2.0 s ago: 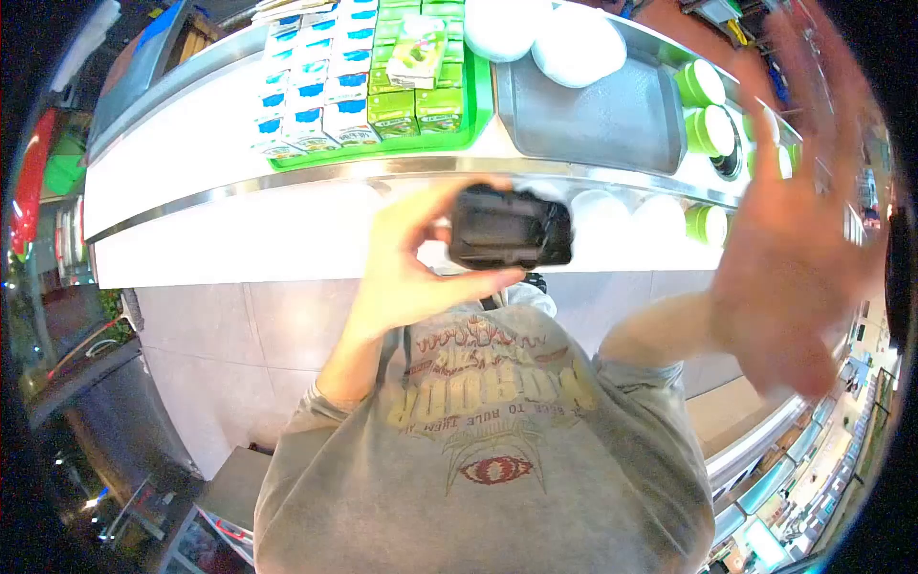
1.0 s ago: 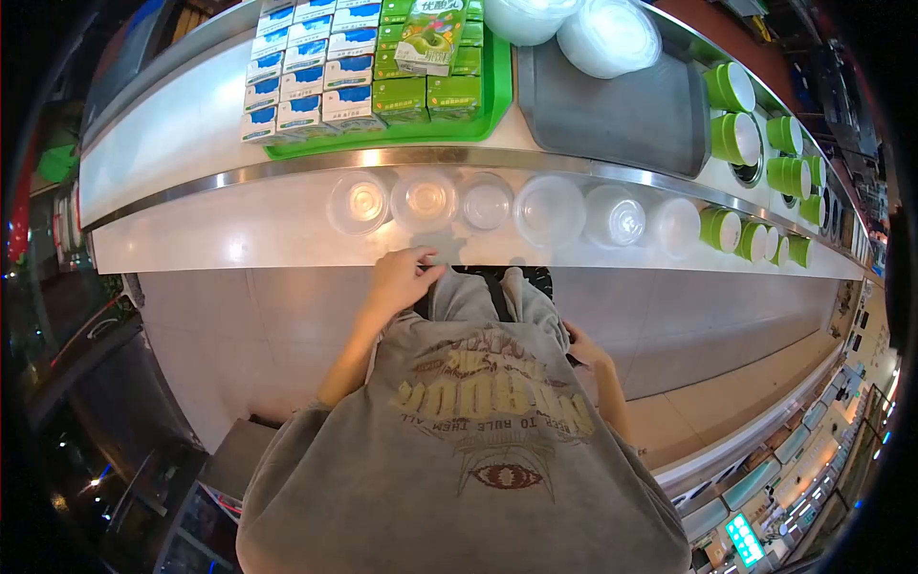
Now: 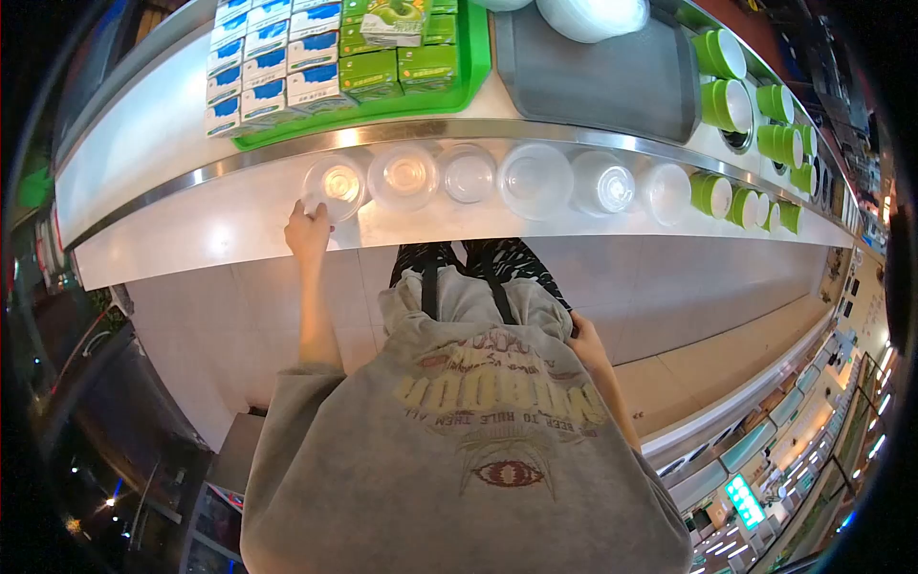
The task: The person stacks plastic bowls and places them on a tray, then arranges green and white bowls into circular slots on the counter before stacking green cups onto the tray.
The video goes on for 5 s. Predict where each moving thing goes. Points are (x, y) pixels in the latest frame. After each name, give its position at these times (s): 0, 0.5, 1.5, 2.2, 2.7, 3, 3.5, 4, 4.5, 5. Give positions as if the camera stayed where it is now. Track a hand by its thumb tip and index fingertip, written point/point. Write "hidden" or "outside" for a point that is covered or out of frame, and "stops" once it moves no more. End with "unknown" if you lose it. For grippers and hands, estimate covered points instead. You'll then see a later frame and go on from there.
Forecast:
clear plastic bowl: (334, 188) (325, 205) (399, 185) (383, 199) (383, 199) (383, 199) hidden hidden hidden hidden
stack of clear plastic bowls: (403, 177) (403, 177) (403, 177) (403, 177) (403, 177) (403, 177) (403, 177) (391, 195) (407, 207) (504, 163)
stack of small clear bowls: (468, 174) (468, 174) (459, 174) (451, 202) (452, 206) (467, 243) (413, 199) (386, 196) hidden hidden
left hand: (323, 204)/(305, 199) (306, 224)/(299, 213) (378, 187)/(356, 174) (363, 241)/(369, 245) (427, 224)/(418, 212) (437, 259)/(432, 229) (373, 254)/(374, 230) (359, 215)/(340, 204) (387, 228)/(366, 191) (473, 211)/(480, 135)
right hand: (552, 333)/(551, 314) (553, 309)/(555, 312) (452, 201)/(450, 147) (462, 221)/(488, 191) (466, 223)/(477, 207) (474, 287)/(495, 236) (442, 245)/(442, 231) (413, 240)/(409, 199) (458, 196)/(440, 198) (579, 168)/(559, 147)

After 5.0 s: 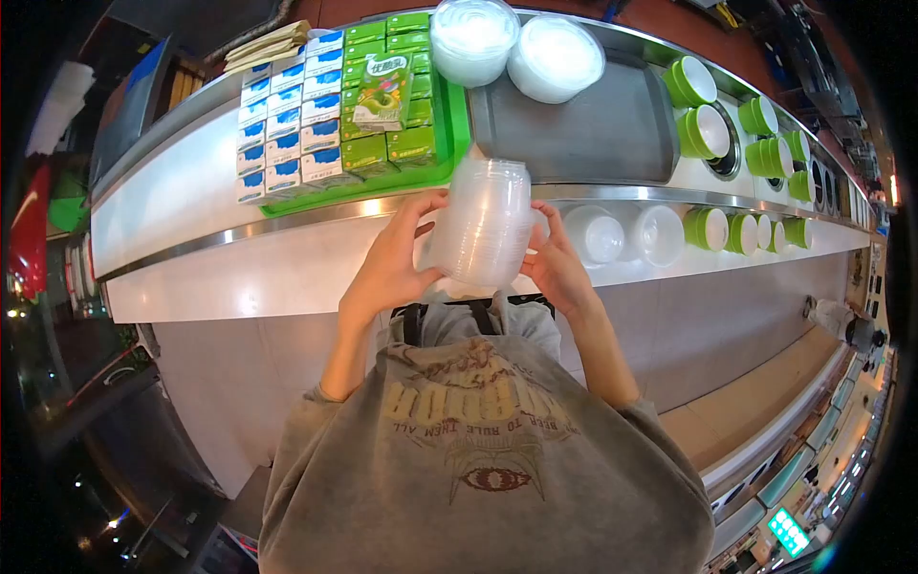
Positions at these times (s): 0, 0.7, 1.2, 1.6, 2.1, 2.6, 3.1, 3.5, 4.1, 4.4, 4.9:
stack of clear plastic bowls: (483, 225) (515, 118) (481, 110) (475, 108) (474, 116) stops
large clear plastic bowl: (523, 241) (523, 241) (523, 241) (523, 241) (523, 241) (523, 241) (507, 243) (526, 249) (660, 241) (666, 235) (666, 235)
stack of clear plastic tubs: (595, 237) (595, 237) (595, 237) (595, 237) (595, 237) (595, 237) (600, 241) (609, 243) (664, 244) (664, 244) (630, 247)
left hand: (448, 267)/(446, 202) (461, 164)/(475, 99) (480, 192)/(443, 139) (476, 201)/(464, 156) (490, 155)/(499, 110) (533, 235)/(536, 206) (502, 262)/(489, 251) (522, 269)/(514, 251) (653, 241)/(642, 230) (637, 240)/(622, 229) (595, 251)/(558, 234)
right hand: (541, 221)/(527, 205) (542, 141)/(552, 129) (498, 149)/(521, 125) (497, 142)/(518, 115) (585, 281)/(587, 269) (616, 253)/(618, 261) (603, 251)/(607, 242) (608, 257)/(604, 248) (707, 262)/(697, 248) (684, 260)/(697, 245) (620, 253)/(611, 250)

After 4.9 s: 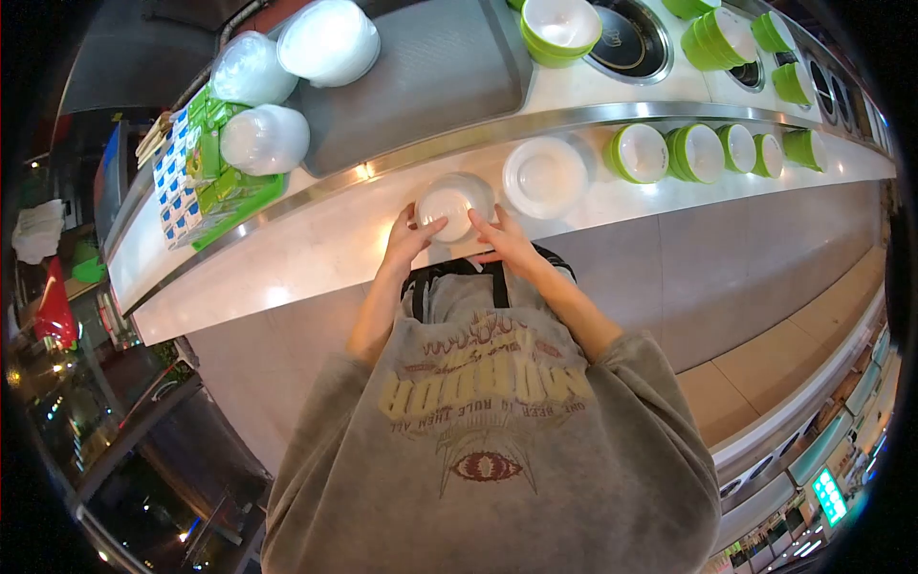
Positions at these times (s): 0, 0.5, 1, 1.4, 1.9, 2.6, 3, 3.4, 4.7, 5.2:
stack of clear plastic tubs: (452, 208) (458, 239) (565, 180) (556, 179) hidden hidden hidden hidden hidden hidden
stack of translucent white bowls: (545, 178) (545, 178) (545, 178) (549, 178) (532, 208) (460, 139) (385, 104) (361, 106) (332, 114) (332, 114)
left hand: (444, 217)/(419, 204) (441, 270)/(418, 198) (500, 200)/(505, 155) (529, 178)/(509, 157) (499, 230)/(495, 178) (403, 194)/(395, 122) (357, 153)/(330, 110) (359, 162)/(308, 124) (416, 284)/(391, 239) (419, 280)/(388, 239)
right hand: (472, 213)/(496, 206) (472, 279)/(497, 227) (564, 234)/(573, 203) (608, 203)/(583, 213) (579, 210)/(555, 211) (498, 178)/(521, 112) (410, 147)/(425, 81) (388, 146)/(405, 89) (557, 306)/(562, 285) (553, 361)/(553, 361)

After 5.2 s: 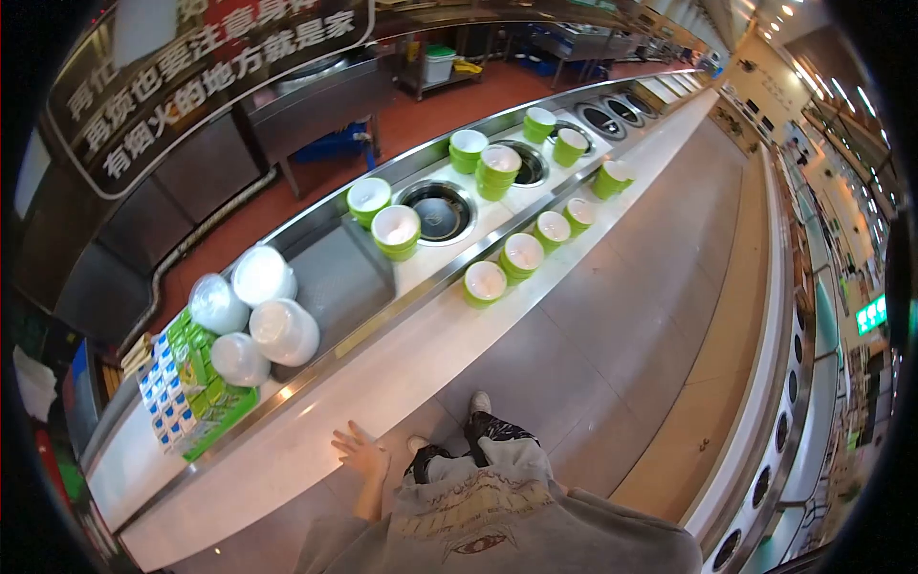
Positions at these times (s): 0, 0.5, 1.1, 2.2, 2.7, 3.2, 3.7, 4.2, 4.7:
stack of green bowls: (483, 283) (483, 283) (480, 282) (475, 297) (426, 287) (328, 267) (306, 252) (304, 238) (304, 238)
left hand: (384, 448)/(348, 422) (424, 384)/(414, 374) (488, 299)/(457, 311) (478, 328)/(447, 303) (423, 323)/(389, 283) (355, 308)/(315, 290) (352, 323)/(324, 302) (361, 307)/(351, 294) (393, 239)/(377, 245)
right hand: (527, 464)/(528, 466) (576, 420)/(574, 426) (559, 313)/(555, 315) (481, 278)/(473, 299) (434, 297)/(417, 274) (331, 293)/(341, 244) (309, 278)/(322, 234) (345, 275)/(343, 251) (429, 277)/(423, 279)

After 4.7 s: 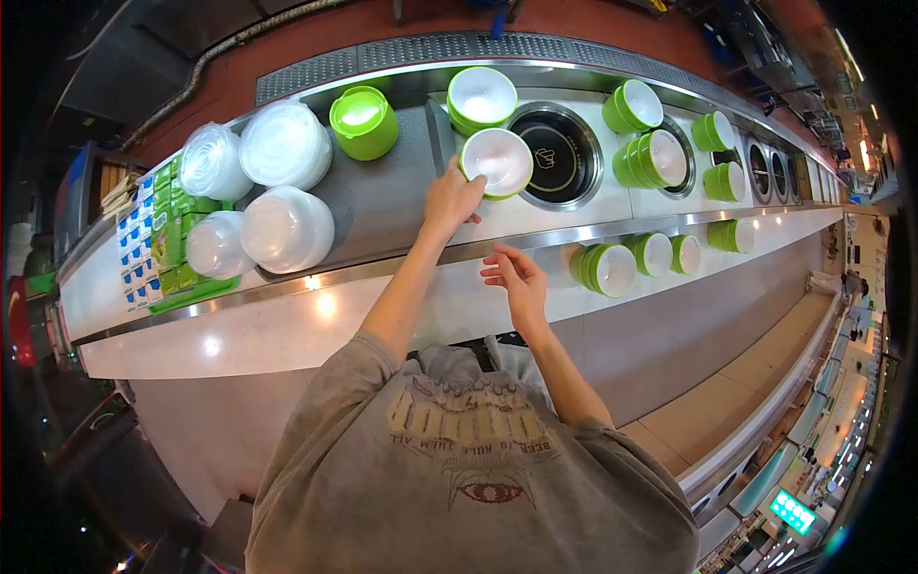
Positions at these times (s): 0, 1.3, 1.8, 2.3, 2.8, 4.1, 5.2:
stack of green bowls: (496, 162) (401, 113) (353, 97) (358, 88) (356, 107) stops
stack of green bowls: (482, 99) (482, 99) (482, 99) (482, 99) (482, 99) (476, 167) (344, 82)
left hand: (485, 177)/(460, 162) (372, 188)/(344, 128) (341, 156)/(316, 130) (358, 149)/(328, 119) (381, 189)/(379, 178) (429, 218)/(484, 148) (340, 130)/(288, 85)
right hand: (503, 256)/(494, 248) (402, 115)/(416, 95) (334, 130)/(374, 60) (339, 120)/(383, 53) (356, 135)/(391, 78) (500, 170)/(478, 151) (362, 139)/(401, 42)

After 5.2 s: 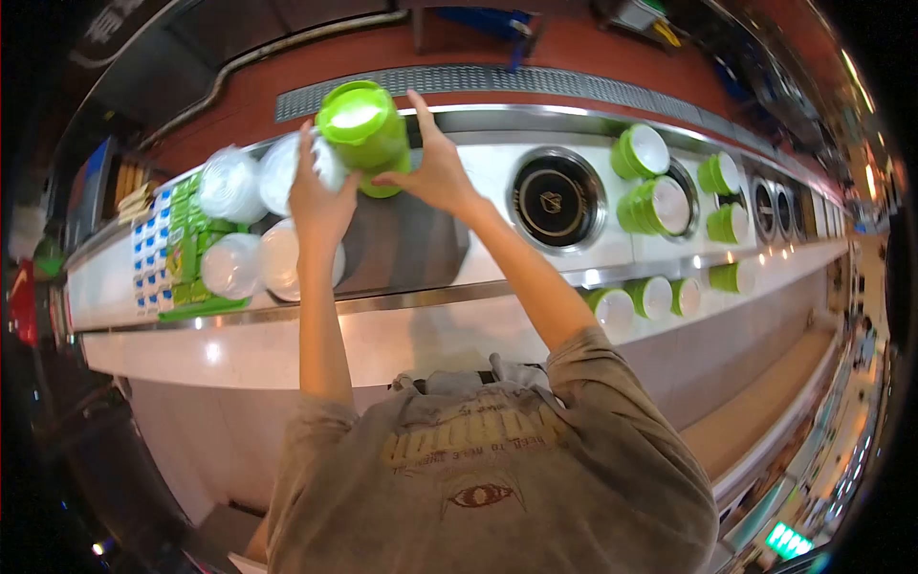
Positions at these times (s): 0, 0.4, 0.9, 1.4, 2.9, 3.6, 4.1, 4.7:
stack of green bowls: (651, 297) (651, 297) (651, 297) (651, 298) (400, 217) (347, 98) stops
left hand: (356, 171)/(308, 124) (473, 326)/(479, 317) (570, 326)/(573, 320) (647, 242)/(642, 234) (432, 252)/(369, 168) (379, 142)/(304, 75) (348, 206)/(303, 183) (586, 318)/(568, 289)
right hand: (376, 183)/(416, 90) (543, 345)/(543, 337) (633, 323)/(619, 321) (649, 313)/(632, 323) (436, 291)/(441, 164) (346, 149)/(368, 49) (412, 178)/(464, 102) (627, 330)/(614, 336)

